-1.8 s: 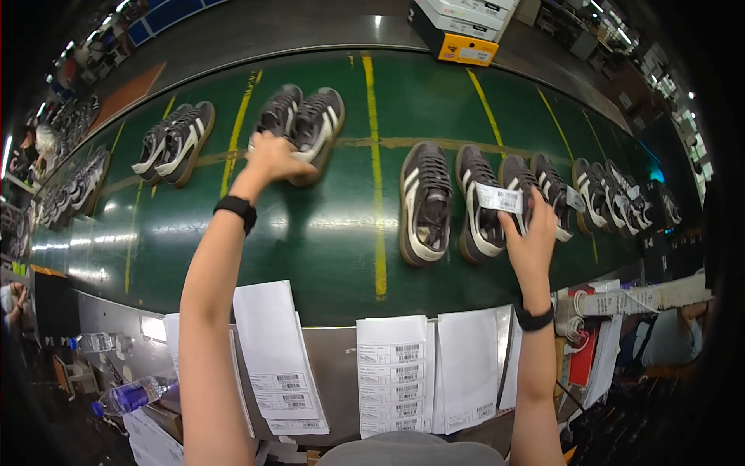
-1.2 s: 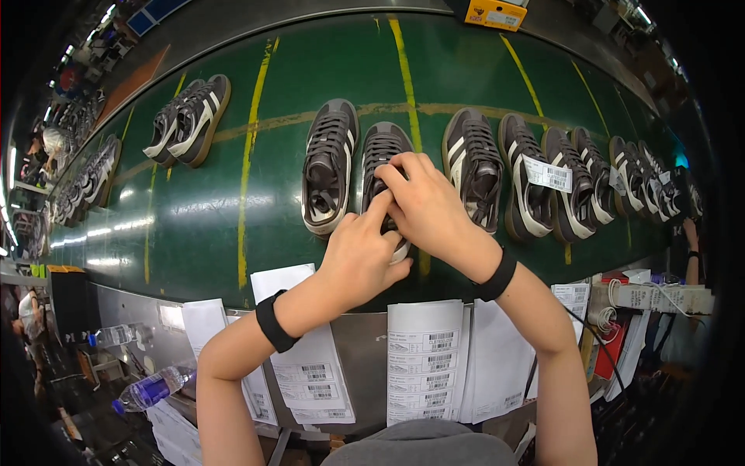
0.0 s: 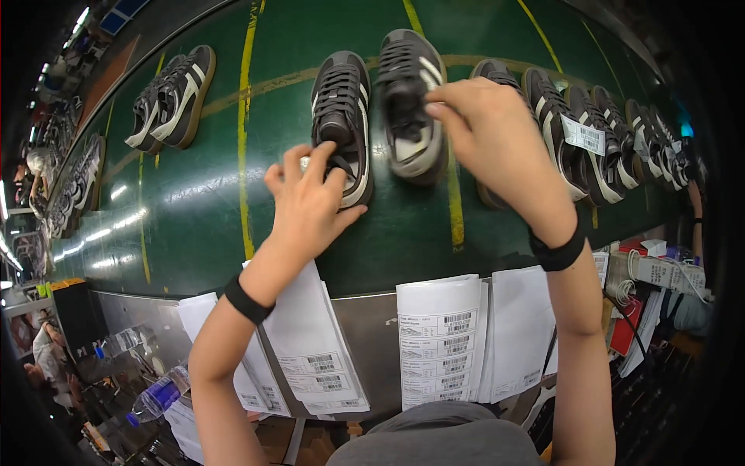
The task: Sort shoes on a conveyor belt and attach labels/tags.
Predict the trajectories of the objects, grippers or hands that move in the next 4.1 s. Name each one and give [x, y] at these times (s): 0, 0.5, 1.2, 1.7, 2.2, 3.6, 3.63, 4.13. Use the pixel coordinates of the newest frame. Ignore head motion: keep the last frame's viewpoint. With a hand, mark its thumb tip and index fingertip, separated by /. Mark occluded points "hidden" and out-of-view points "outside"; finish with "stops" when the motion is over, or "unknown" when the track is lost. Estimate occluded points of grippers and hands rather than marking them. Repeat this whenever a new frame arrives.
gray sneaker with white stripes: [341, 126] [366, 276] [404, 134] stops
gray sneaker with white stripes: [411, 105] [443, 98] stops
white barcode label: [435, 324] [435, 324] [435, 324] [435, 324] [429, 324] [474, 83] stops
left hand: [360, 214]/[345, 182] [391, 415]/[362, 405] [410, 307]/[428, 270] [429, 330]/[446, 287] [427, 309]/[438, 272] [415, 388]/[421, 359] [412, 396]/[418, 366] [425, 442]/[445, 419]
right hand: [438, 116]/[441, 114] [361, 237]/[367, 236] [479, 285]/[484, 263] [467, 314]/[464, 291] [453, 333]/[455, 319] [597, 140]/[621, 107] [684, 265]/[689, 238] unknown

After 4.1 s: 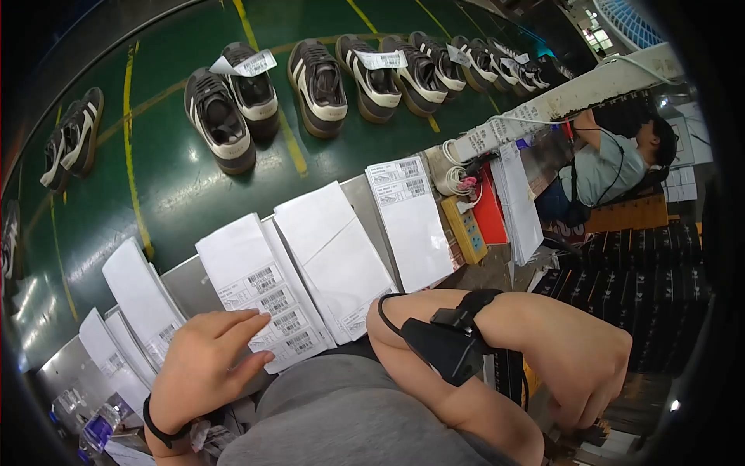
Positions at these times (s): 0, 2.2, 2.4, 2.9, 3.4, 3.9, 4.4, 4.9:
gray sneaker with white stripes: [59, 149] [59, 149] [59, 149] [59, 149] [87, 119] [103, 148] [121, 187] [124, 182]
gray sneaker with white stripes: [82, 133] [82, 133] [82, 133] [82, 133] [113, 112] [131, 132] [143, 161] [145, 158]
right hand: [600, 386]/[580, 383] [283, 284]/[289, 270] [276, 280]/[281, 264] [292, 288]/[287, 256] [296, 331]/[292, 285] [289, 327]/[297, 287] [277, 305]/[296, 291] [277, 266]/[270, 224]

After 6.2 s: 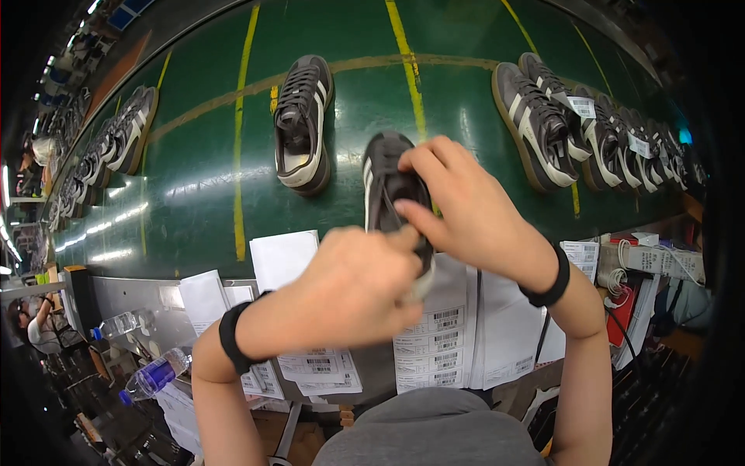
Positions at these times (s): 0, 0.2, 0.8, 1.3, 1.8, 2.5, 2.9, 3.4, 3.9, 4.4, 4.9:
gray sneaker with white stripes: [303, 123] [303, 123] [303, 123] [303, 123] [317, 112] [350, 257] [339, 213] [375, 138] stops
gray sneaker with white stripes: [396, 204] [405, 275] [411, 268] [408, 189] [474, 112] stops
white barcode label: [431, 322] [431, 322] [431, 322] [431, 322] [431, 322] [431, 322] [431, 322] [431, 322] [431, 322] [389, 344] [363, 407]
left hand: [412, 302]/[394, 277] [413, 395]/[393, 368] [406, 385]/[380, 366] [418, 315]/[417, 297] [331, 179]/[316, 159] [374, 367]/[338, 351] [357, 314]/[338, 297] [409, 342]/[424, 296] [405, 335]/[420, 294] [405, 299]/[426, 280] [407, 303]/[428, 264]
right hand: [412, 209]/[413, 168] [419, 264]/[410, 240] [405, 213]/[405, 218] [442, 179]/[427, 167] [353, 117]/[350, 105] [345, 197]/[357, 206] [382, 198]/[380, 191] [447, 322]/[446, 295] [437, 331]/[438, 316] [376, 352]/[371, 336] [400, 417]/[392, 397]

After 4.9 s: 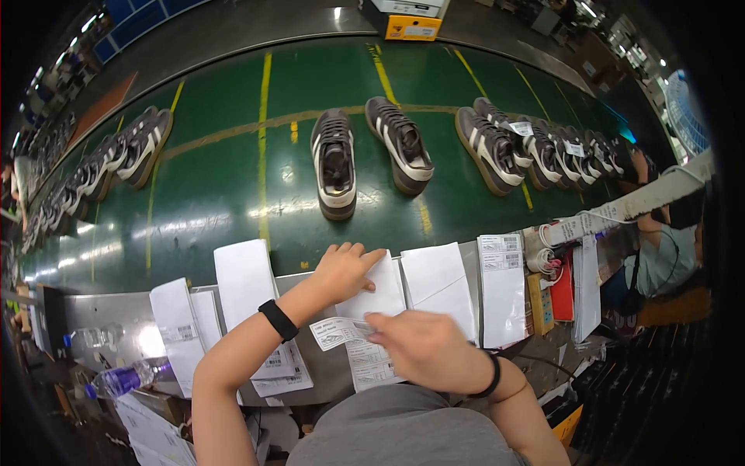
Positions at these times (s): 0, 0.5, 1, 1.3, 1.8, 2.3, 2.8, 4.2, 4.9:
white barcode label: [345, 332] [406, 264] [416, 134] [394, 132] [398, 128] [463, 130] stops
left hand: [365, 290]/[376, 253] [359, 350]/[361, 315] [360, 363]/[358, 333] [331, 365]/[326, 344] [317, 373]/[314, 342] [324, 374]/[323, 346] [331, 376]/[332, 349] [363, 375]/[346, 351] [338, 341]/[323, 312]
right hand: [376, 344]/[366, 317] [436, 261]/[436, 220] [407, 132]/[435, 116] [395, 123]/[417, 111] [390, 134]/[419, 118] [396, 153]/[414, 125] [390, 342]/[401, 324] [363, 310]/[371, 301] [365, 290]/[383, 283]

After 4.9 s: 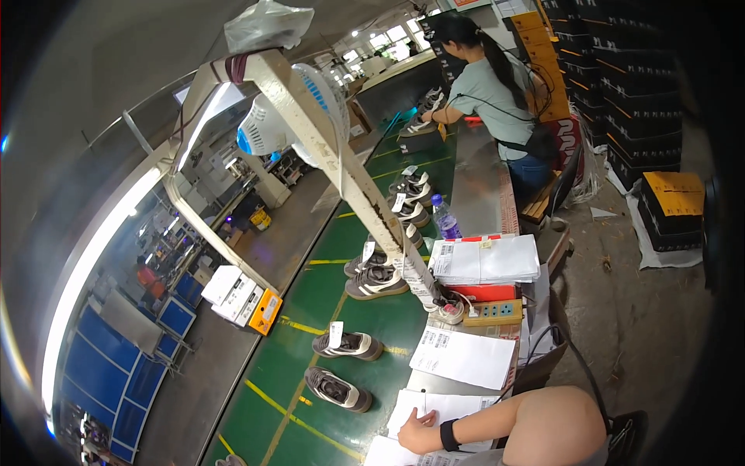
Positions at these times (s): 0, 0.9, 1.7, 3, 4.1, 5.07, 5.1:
left hand: outside outside/[381, 464] outside outside stops
right hand: [419, 436]/[423, 422] outside outside outside outside stops

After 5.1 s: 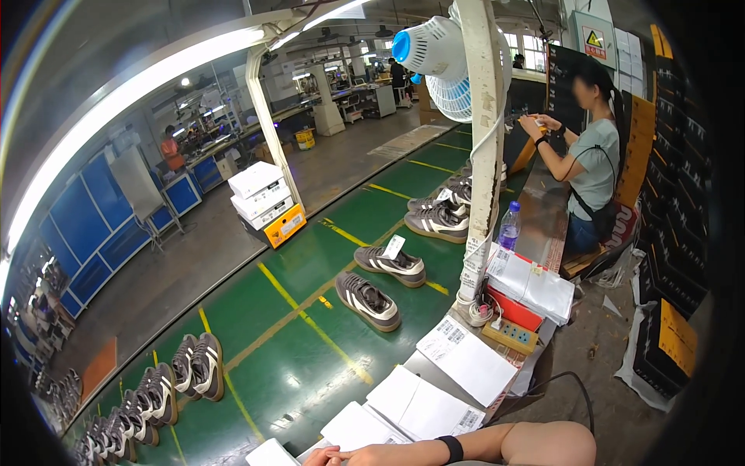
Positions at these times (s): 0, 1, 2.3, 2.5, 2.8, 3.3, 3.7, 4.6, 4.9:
left hand: [333, 457]/[339, 450] outside/[354, 464] outside/[403, 464] outside/[409, 461] [403, 465]/[416, 463] outside outside outside/[362, 464] [335, 454]/[341, 450]

